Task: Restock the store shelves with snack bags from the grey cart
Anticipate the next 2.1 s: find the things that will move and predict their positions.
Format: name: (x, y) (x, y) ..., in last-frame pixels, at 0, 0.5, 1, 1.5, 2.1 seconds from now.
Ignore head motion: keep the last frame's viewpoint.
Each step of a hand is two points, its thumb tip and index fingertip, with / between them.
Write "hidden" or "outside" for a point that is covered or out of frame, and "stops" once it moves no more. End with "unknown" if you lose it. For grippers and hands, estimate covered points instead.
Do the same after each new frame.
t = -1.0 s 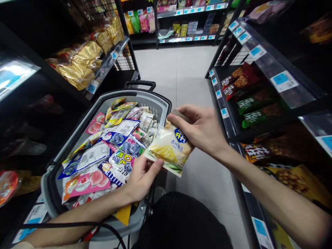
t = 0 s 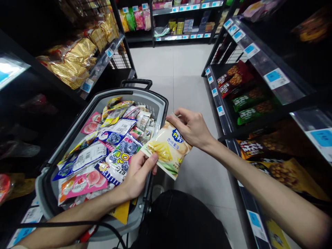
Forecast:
cream and yellow corn snack bag: (167, 149) (168, 148) (172, 154) (173, 158) (179, 161)
left hand: (156, 154)/(155, 166) (156, 154)/(155, 164) (157, 155)/(159, 159) (159, 156)/(160, 162) (161, 163)/(161, 170)
right hand: (166, 117)/(172, 123) (166, 118)/(172, 124) (169, 143)/(169, 141) (169, 151)/(173, 145) (180, 151)/(180, 145)

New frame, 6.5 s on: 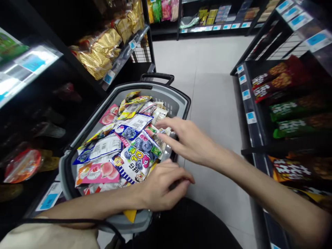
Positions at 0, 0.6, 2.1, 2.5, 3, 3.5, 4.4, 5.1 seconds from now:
blue blueberry gummy bag: (137, 157) (140, 160) (147, 128) (148, 128) (149, 129) (172, 119) (95, 114) hidden
left hand: (187, 182)/(193, 185) (188, 187)/(193, 186) (132, 136)/(166, 132) (149, 136)/(166, 130) (150, 137)/(167, 129) (159, 138)/(148, 110) (86, 152)/(85, 113) unknown
right hand: (158, 138)/(153, 131) (140, 164)/(137, 152) (154, 152)/(138, 145) (156, 153)/(138, 146) (156, 154)/(138, 146) (176, 123)/(173, 118) (150, 159)/(154, 162) (150, 158)/(153, 161)

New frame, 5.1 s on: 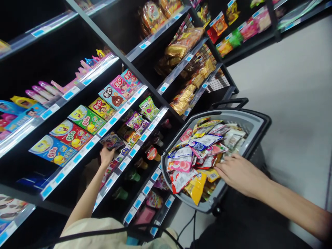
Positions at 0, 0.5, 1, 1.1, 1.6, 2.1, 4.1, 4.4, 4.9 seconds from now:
left hand: (115, 148)/(112, 145) (123, 146)/(118, 139) (126, 140)/(121, 142) (125, 140)/(121, 141) (157, 145)/(161, 138) (197, 153)/(197, 153) unknown

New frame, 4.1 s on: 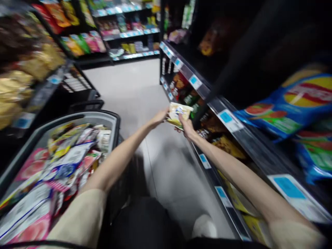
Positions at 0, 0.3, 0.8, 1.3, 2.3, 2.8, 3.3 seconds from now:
cream and yellow corn snack bag: (179, 115) (174, 112) (173, 113) (174, 113) (174, 114) (168, 109) (172, 111)
left hand: (173, 105)/(175, 113) (176, 111)/(175, 107) (171, 125)/(169, 104) (172, 125)/(167, 103) (170, 126)/(169, 104) (176, 109)/(175, 109) (175, 108)/(169, 102)
right hand: (177, 114)/(175, 119) (180, 107)/(170, 116) (182, 108)/(172, 114) (182, 107)/(174, 115) (182, 108)/(174, 115) (177, 106)/(171, 112) (181, 107)/(178, 114)

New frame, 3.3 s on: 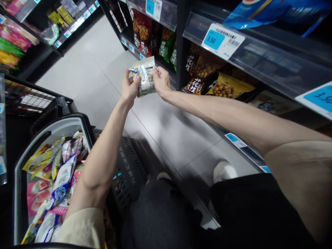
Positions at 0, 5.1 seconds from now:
cream and yellow corn snack bag: (144, 76) (257, 112)
left hand: (142, 69)/(135, 67) (146, 108)/(145, 101)
right hand: (152, 64)/(153, 77) (262, 116)/(266, 110)

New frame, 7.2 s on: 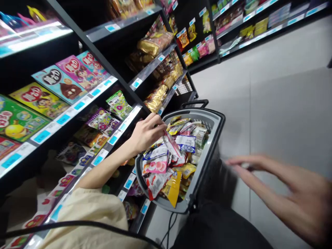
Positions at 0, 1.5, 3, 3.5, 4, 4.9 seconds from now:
pink peach gummy bag: (172, 145) (202, 138) (171, 152) (189, 153) (193, 135) (160, 127)
left hand: (164, 129)/(166, 130) (206, 160)/(191, 126) (179, 131)/(201, 134) (180, 134)/(196, 138) (187, 134)/(188, 133) (168, 146)/(153, 121)
right hand: (230, 166)/(223, 161) (214, 130)/(206, 135) (187, 174)/(169, 167) (188, 160)/(185, 144) unknown

